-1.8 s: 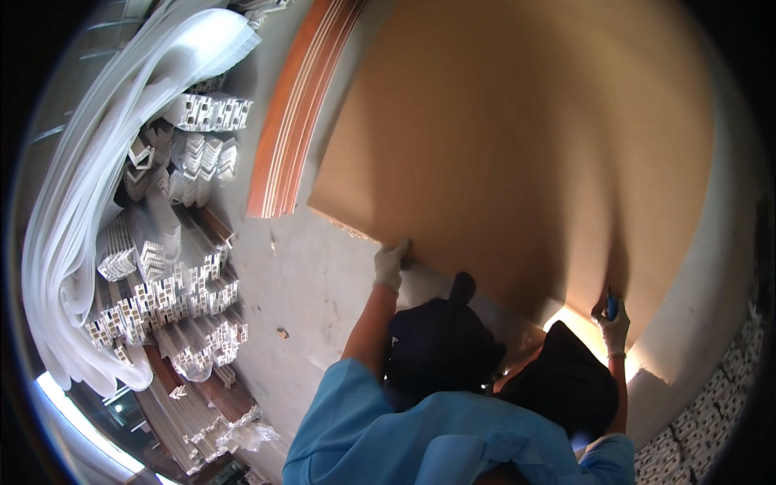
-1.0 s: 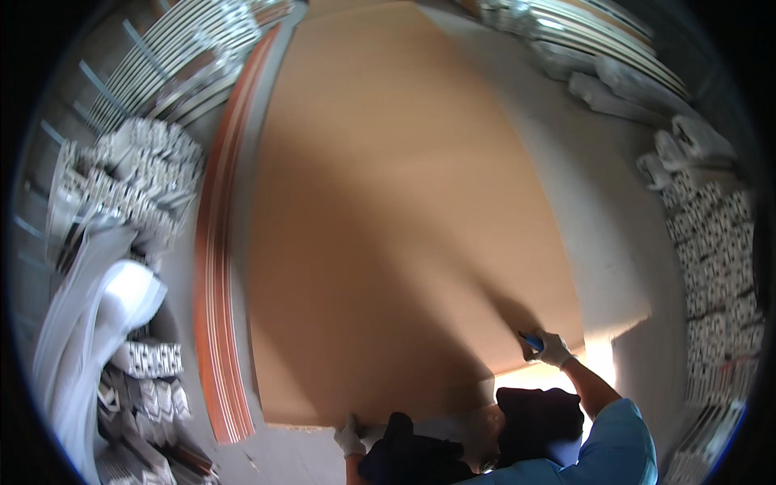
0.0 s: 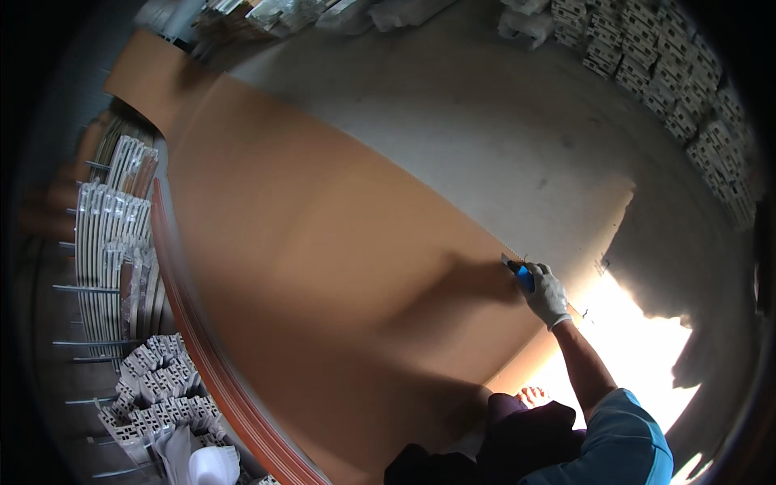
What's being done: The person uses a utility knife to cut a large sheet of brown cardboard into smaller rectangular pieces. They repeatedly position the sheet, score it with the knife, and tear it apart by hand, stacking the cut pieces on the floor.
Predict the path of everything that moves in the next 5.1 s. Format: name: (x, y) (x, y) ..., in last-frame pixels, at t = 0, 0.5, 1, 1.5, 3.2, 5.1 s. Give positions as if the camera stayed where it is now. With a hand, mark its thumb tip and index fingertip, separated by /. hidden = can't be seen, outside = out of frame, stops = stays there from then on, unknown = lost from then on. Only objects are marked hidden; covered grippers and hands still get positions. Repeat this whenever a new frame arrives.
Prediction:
blue utility knife: (521, 274) (529, 258) (568, 293) (540, 286) (573, 255) (365, 138)
long brown cardboard sheet: (321, 261) (338, 280) (345, 289) (327, 280) (350, 340) (237, 140)
left hand: (391, 437)/(389, 437) (385, 445)/(384, 444) (381, 446)/(381, 445) (379, 462)/(381, 461) (391, 467)/(398, 465) outside
right hand: (521, 284)/(530, 263) (528, 272)/(535, 256) (564, 311)/(571, 309) (540, 306)/(543, 303) (571, 271)/(578, 270) (353, 182)/(398, 154)

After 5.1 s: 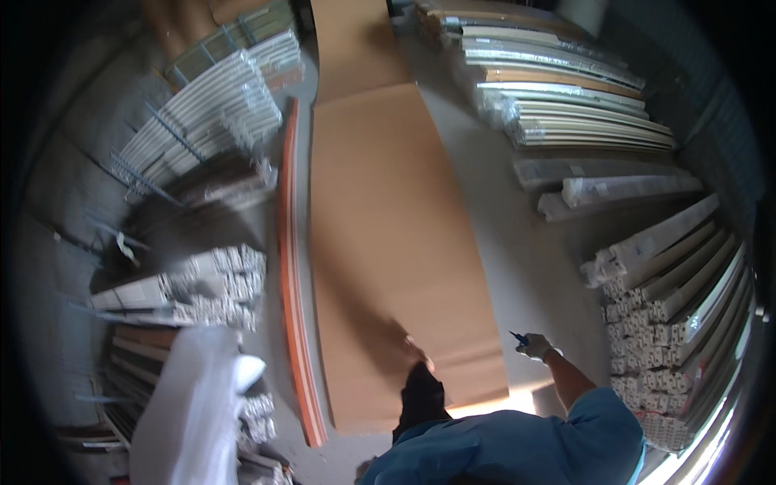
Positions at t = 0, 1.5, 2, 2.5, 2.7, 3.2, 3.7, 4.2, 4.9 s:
blue utility knife: (521, 339) (376, 94) (390, 58) (412, 75) (422, 80) (424, 85) (432, 92) (394, 94) (416, 75)
long brown cardboard sheet: (388, 206) (388, 206) (388, 206) (388, 206) (388, 206) (371, 88) (371, 89) (372, 102) (364, 87)
left hand: (378, 447)/(371, 442) (295, 115)/(296, 118) (320, 100)/(320, 104) (309, 115)/(307, 121) stops
right hand: (516, 349)/(523, 345) (370, 96)/(375, 100) (379, 59)/(381, 64) (408, 75)/(410, 78) (417, 81)/(420, 84) (419, 85)/(424, 89) (428, 94)/(431, 95) (396, 92)/(398, 91) (413, 79)/(416, 81)

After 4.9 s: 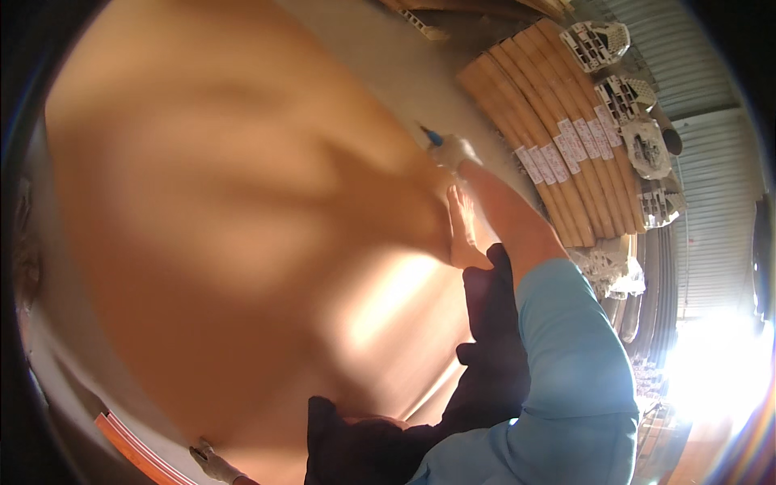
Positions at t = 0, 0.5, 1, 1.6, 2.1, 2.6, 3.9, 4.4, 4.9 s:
blue utility knife: (435, 138) (463, 172) (447, 143) (210, 428) (204, 437) (250, 388) (467, 186) (487, 146) (467, 116)
long brown cardboard sheet: (249, 230) (253, 228) (272, 265) (256, 231) (248, 233) (276, 246) (260, 220) (248, 228) (241, 215)
left hand: (198, 441)/(189, 446) (192, 447)/(183, 451) (202, 449)/(190, 446) (204, 434)/(194, 437) (205, 436)/(199, 436) (207, 439)/(196, 437) (318, 353)/(288, 330) stops
right hand: (428, 154)/(435, 158) (451, 176)/(463, 183) (433, 156)/(437, 145) (215, 425)/(215, 415) (213, 428)/(211, 423) (260, 382)/(256, 379) (457, 199)/(447, 199) (482, 159)/(489, 158) (455, 125)/(463, 130)

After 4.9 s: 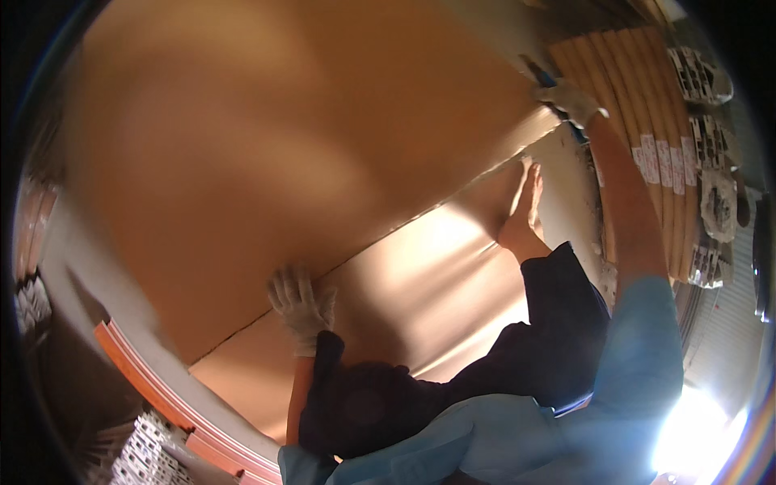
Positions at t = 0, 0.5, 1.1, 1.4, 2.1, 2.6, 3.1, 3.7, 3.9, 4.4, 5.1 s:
blue utility knife: (549, 87) (650, 79) (577, 228) (485, 238) (668, 424) hidden outside (653, 477) (638, 476) (613, 476) (594, 481)
long brown cardboard sheet: (285, 133) (253, 160) (124, 249) (170, 161) hidden hidden hidden hidden hidden outside outside
left hand: (331, 289)/(304, 268) (239, 295)/(263, 256) (167, 261)/(183, 230) (184, 244)/(207, 204) unknown
right hand: (534, 92)/(542, 100) (620, 18)/(621, 31) (571, 174)/(559, 158) (455, 223)/(446, 196) (752, 268)/(721, 321) unknown

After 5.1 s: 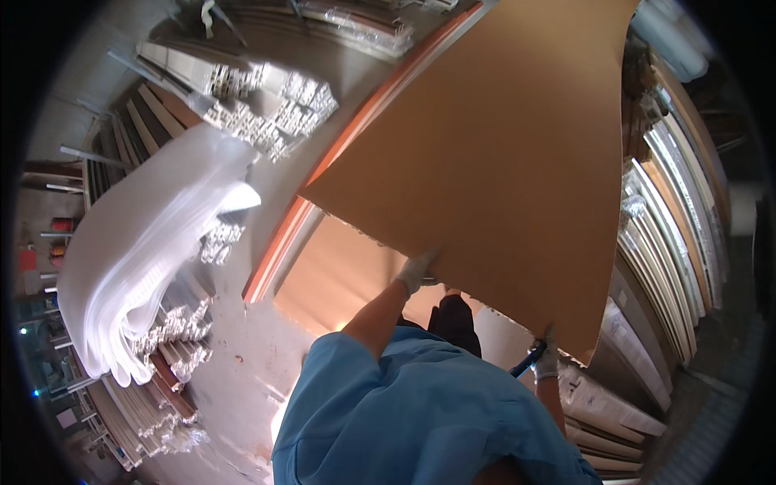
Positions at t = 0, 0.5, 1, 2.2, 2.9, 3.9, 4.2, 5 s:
blue utility knife: (527, 359) (462, 414) (411, 433) (391, 407) (382, 412) (370, 393) stops
long brown cardboard sheet: (503, 158) (435, 241) (390, 302) (368, 304) (359, 312) (370, 322) (374, 325) (379, 330)
left hand: (435, 246)/(438, 251) (367, 325)/(371, 323) (328, 349)/(332, 348) (327, 345)/(327, 348) (325, 342)/(324, 344) (311, 337)/(313, 340) (309, 334)/(313, 337) (310, 328)/(312, 329)
right hand: (552, 327)/(545, 328) (480, 389)/(473, 390) (430, 411)/(426, 414) (400, 396)/(400, 397) (394, 396)/(392, 398) (390, 388)/(388, 389) (389, 384)/(389, 385) (390, 380)/(388, 380)

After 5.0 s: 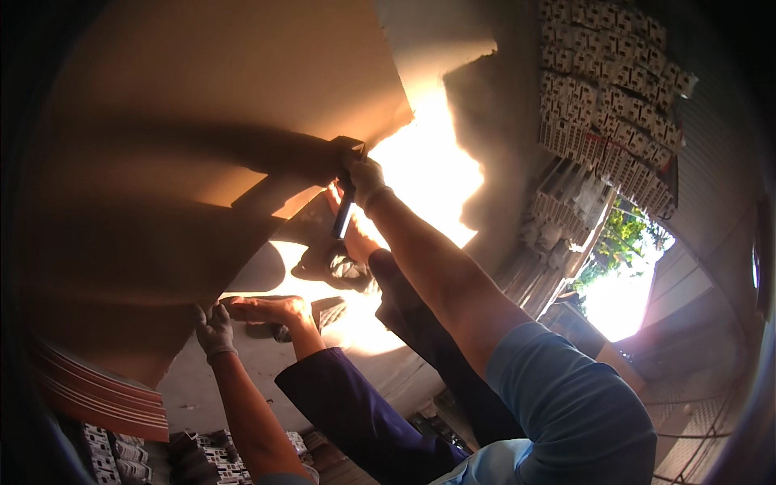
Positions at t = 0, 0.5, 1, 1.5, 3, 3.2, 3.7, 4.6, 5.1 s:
blue utility knife: (344, 209) (352, 212) (352, 209) (464, 237) hidden hidden hidden hidden hidden
long brown cardboard sheet: (212, 145) (206, 150) (206, 162) hidden hidden hidden hidden hidden hidden
left hand: (194, 307)/(199, 297) (200, 307)/(207, 300) (201, 308)/(217, 302) (236, 375)/(246, 373) unknown
right hand: (344, 152)/(342, 157) (346, 159)/(345, 163) (352, 153)/(349, 160) (433, 202)/(433, 209) unknown

